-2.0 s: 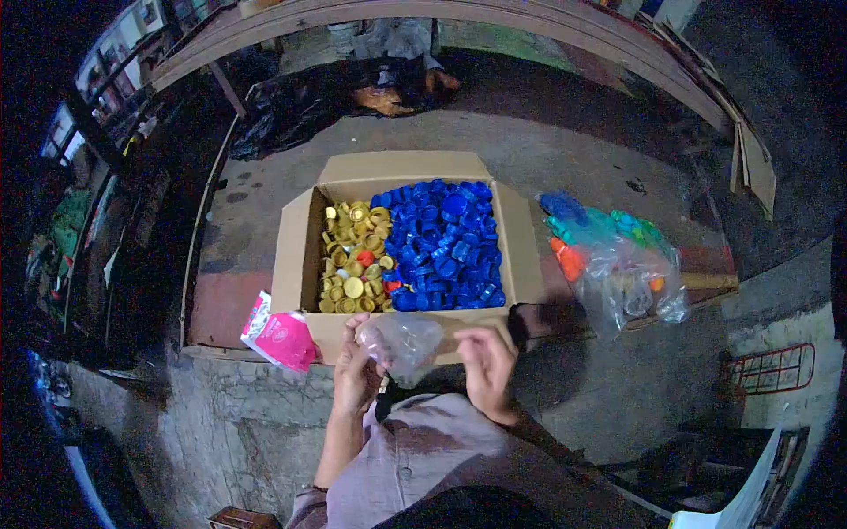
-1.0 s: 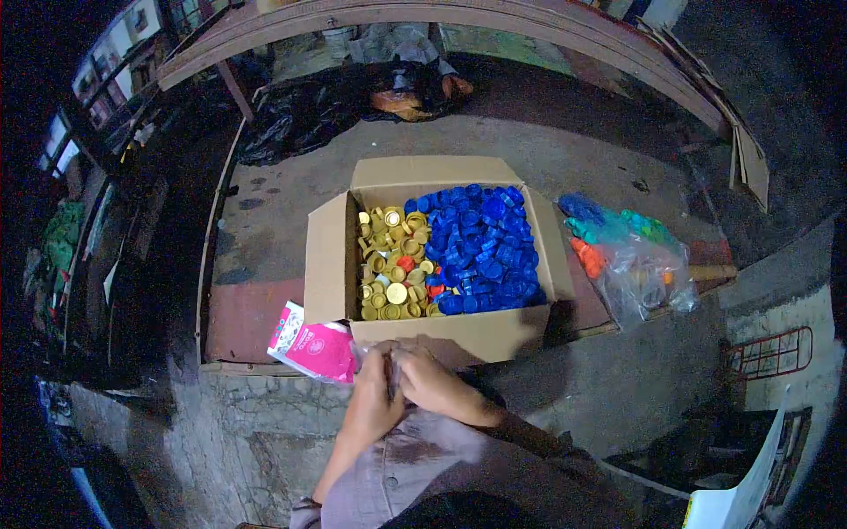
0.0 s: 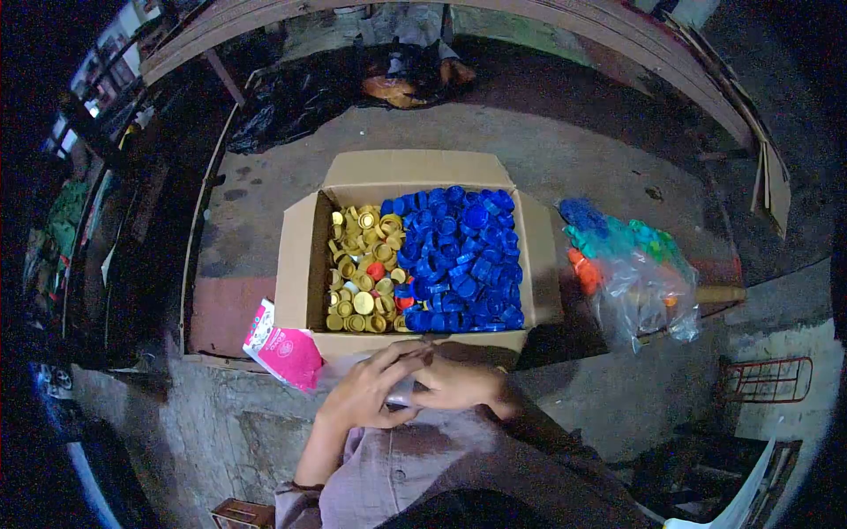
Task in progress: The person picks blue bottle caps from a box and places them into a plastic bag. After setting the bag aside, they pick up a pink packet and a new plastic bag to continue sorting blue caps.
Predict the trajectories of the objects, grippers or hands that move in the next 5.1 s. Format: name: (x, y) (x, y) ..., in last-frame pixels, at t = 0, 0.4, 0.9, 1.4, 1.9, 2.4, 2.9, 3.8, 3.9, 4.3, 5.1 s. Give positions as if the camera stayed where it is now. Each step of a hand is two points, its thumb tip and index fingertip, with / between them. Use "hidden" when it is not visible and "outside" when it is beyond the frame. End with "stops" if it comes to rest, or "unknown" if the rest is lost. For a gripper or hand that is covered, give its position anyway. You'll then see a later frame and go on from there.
small clear plastic bag: (404, 387) (409, 387) (398, 349) (403, 338) (395, 353) (387, 363) (394, 376) (407, 367) (408, 365) (416, 366) (423, 371)
blue bottle cap: hidden hidden (479, 293) (474, 288) (390, 349) (378, 384) hidden hidden hidden hidden hidden
blue bottle cap: hidden hidden hidden hidden hidden (467, 286) (391, 382) hidden hidden hidden hidden
left hand: (410, 404)/(425, 360) (414, 409)/(423, 370) (413, 379)/(378, 333) (426, 371)/(381, 335) (426, 385)/(386, 331) (410, 405)/(364, 354) (427, 403)/(389, 366) (430, 401)/(396, 366) (431, 399)/(392, 370) (437, 401)/(398, 373) (444, 407)/(410, 391)
right hand: (408, 397)/(397, 379) (412, 405)/(403, 388) (462, 296)/(471, 278) (467, 296)/(481, 274) (406, 366)/(406, 348) (462, 291)/(468, 271) (403, 391)/(393, 374) (455, 349)/(448, 336) (501, 321)/(497, 309) (514, 313)/(520, 301) (502, 317)/(516, 321)

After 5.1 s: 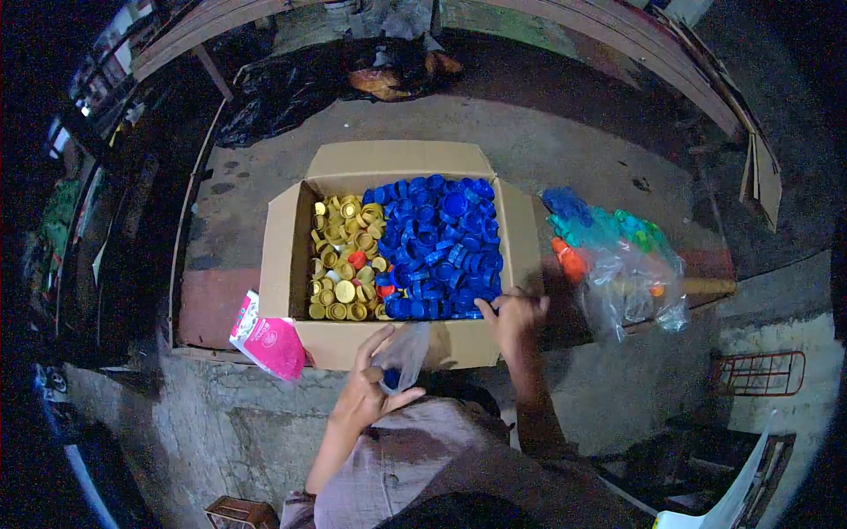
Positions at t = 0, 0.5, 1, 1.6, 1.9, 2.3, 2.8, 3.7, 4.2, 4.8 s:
blue bottle cap: (492, 307) (393, 365) hidden hidden hidden hidden hidden hidden hidden hidden
blue bottle cap: hidden hidden (479, 309) (484, 303) (497, 239) hidden hidden hidden hidden hidden
blue bottle cap: hidden hidden hidden hidden hidden hidden (477, 301) (395, 371) hidden hidden
left hand: (422, 394)/(388, 377) (424, 393)/(392, 370) (421, 395)/(378, 374) (420, 391)/(386, 357) (422, 391)/(389, 359) (420, 393)/(386, 352) (424, 394)/(396, 357) (422, 391)/(397, 368) (421, 384)/(392, 363) (426, 392)/(397, 370)
right hand: (482, 304)/(497, 309) (399, 380)/(405, 373) (480, 308)/(489, 301) (479, 317)/(492, 289) (489, 249)/(506, 239) (489, 188)/(501, 191) (475, 299)/(485, 300) (398, 383)/(401, 381) (477, 312)/(486, 311) (413, 380)/(414, 375)

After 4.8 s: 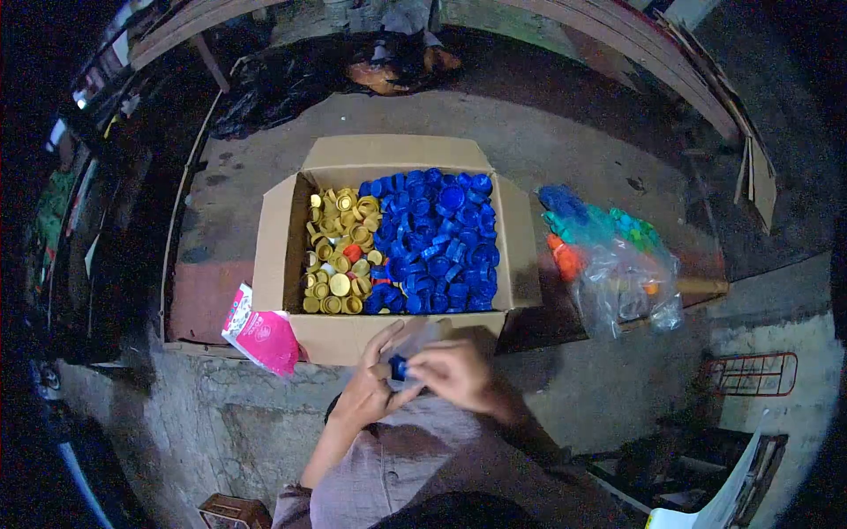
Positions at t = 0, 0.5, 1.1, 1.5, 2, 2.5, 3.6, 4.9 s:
small clear plastic bag: (404, 353) (393, 354) (392, 353) (391, 353) (386, 352) (386, 359) (368, 368) (362, 367)
blue bottle cap: hidden hidden (464, 299) (384, 363) hidden hidden hidden hidden
blue bottle cap: hidden hidden hidden hidden (421, 296) (398, 342) hidden hidden
left hand: (423, 386)/(394, 364) (409, 384)/(372, 384) (409, 380)/(375, 375) (411, 385)/(380, 371) (405, 383)/(369, 366) (406, 386)/(375, 375) (392, 388)/(361, 362) (389, 394)/(353, 380)
right hand: (411, 374)/(411, 369) (450, 303)/(449, 299) (447, 304)/(451, 309) (400, 366)/(402, 368) (415, 304)/(428, 291) (411, 342)/(412, 331) (375, 366)/(373, 365) (391, 335)/(376, 335)

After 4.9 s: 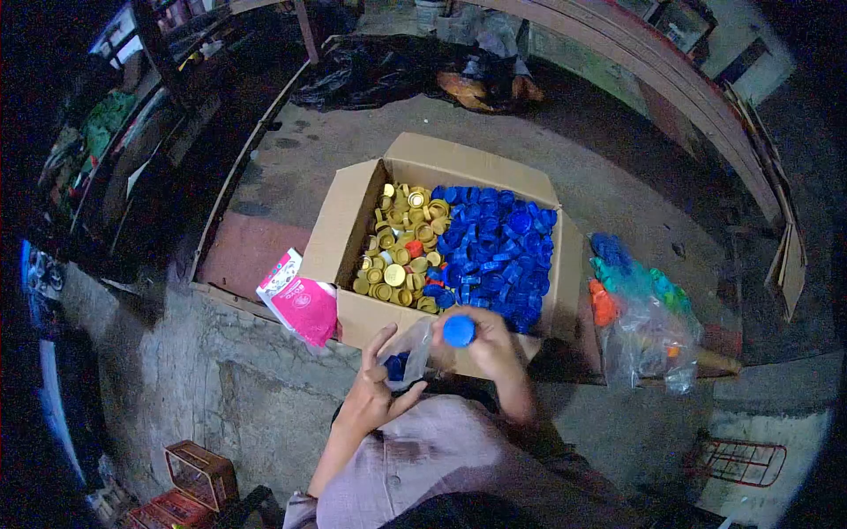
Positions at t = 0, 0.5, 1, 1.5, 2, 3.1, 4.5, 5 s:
small clear plastic bag: (406, 356) (405, 351) (402, 351) (402, 349) (402, 350) (399, 349) (396, 342) (394, 342)
blue bottle cap: (458, 331) (519, 303) (534, 236) hidden hidden hidden hidden hidden
left hand: (425, 387)/(395, 365) (423, 382)/(388, 360) (420, 379)/(385, 358) (420, 377)/(385, 355) (421, 380)/(385, 355) (418, 381)/(386, 359) (413, 368)/(384, 343) (410, 368)/(385, 343)
right hand: (449, 331)/(435, 327) (521, 302)/(496, 286) (538, 232)/(535, 225) (512, 233)/(509, 230) (471, 279)/(463, 289) (439, 295)/(440, 286) (535, 221)/(541, 209) (441, 269)/(444, 257)

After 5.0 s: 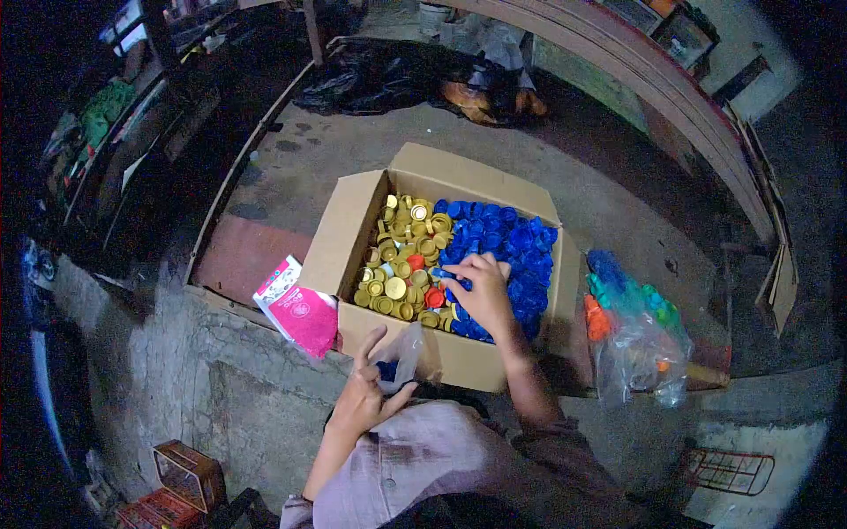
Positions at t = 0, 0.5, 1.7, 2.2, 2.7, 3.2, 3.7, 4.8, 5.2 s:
small clear plastic bag: (398, 358) (404, 367) (423, 365) (437, 365) (444, 366) (445, 370) (443, 370) (435, 372) (435, 365)
blue bottle cap: (441, 274) (430, 358) hidden hidden hidden hidden hidden hidden hidden
blue bottle cap: hidden hidden hidden hidden hidden hidden (462, 313) (433, 378) hidden
left hand: (413, 384)/(389, 359) (423, 390)/(397, 377) (435, 398)/(407, 379) (447, 396)/(418, 375) (453, 395)/(424, 374) (454, 400)/(425, 380) (450, 399)/(424, 370) (448, 401)/(421, 379) (445, 397)/(423, 365)
right hand: (445, 286)/(448, 274) (442, 378)/(433, 365) (498, 318)/(512, 321) (532, 336)/(534, 323) (526, 332)/(527, 329) (542, 337)/(540, 336) (459, 317)/(465, 302) (450, 376)/(456, 360) (489, 329)/(492, 328)

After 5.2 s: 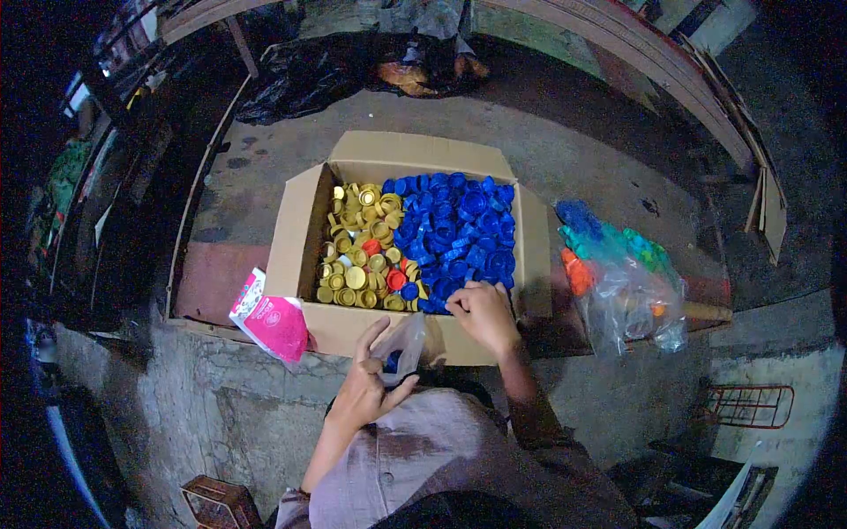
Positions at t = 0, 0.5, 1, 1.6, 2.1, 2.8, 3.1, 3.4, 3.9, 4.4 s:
blue bottle cap: hidden hidden (460, 291) (397, 360) hidden hidden hidden hidden hidden hidden
blue bottle cap: hidden hidden hidden hidden (466, 301) (465, 290) (414, 352) hidden hidden hidden
blue bottle cap: hidden hidden hidden hidden hidden hidden hidden hidden (454, 284) (453, 306)
left hand: (416, 380)/(387, 351) (420, 384)/(386, 363) (418, 388)/(387, 378) (420, 385)/(393, 369) (423, 383)/(387, 363) (427, 382)/(396, 364) (427, 385)/(403, 358) (429, 384)/(391, 356) (421, 382)/(385, 360) (421, 383)/(387, 363)
right hand: (455, 302)/(457, 300) (467, 311)/(461, 319) (458, 291)/(457, 283) (409, 356)/(415, 354) (468, 298)/(463, 290) (483, 282)/(488, 295) (430, 355)/(428, 346) (446, 289)/(451, 278) (454, 296)/(449, 277) (469, 296)/(457, 276)

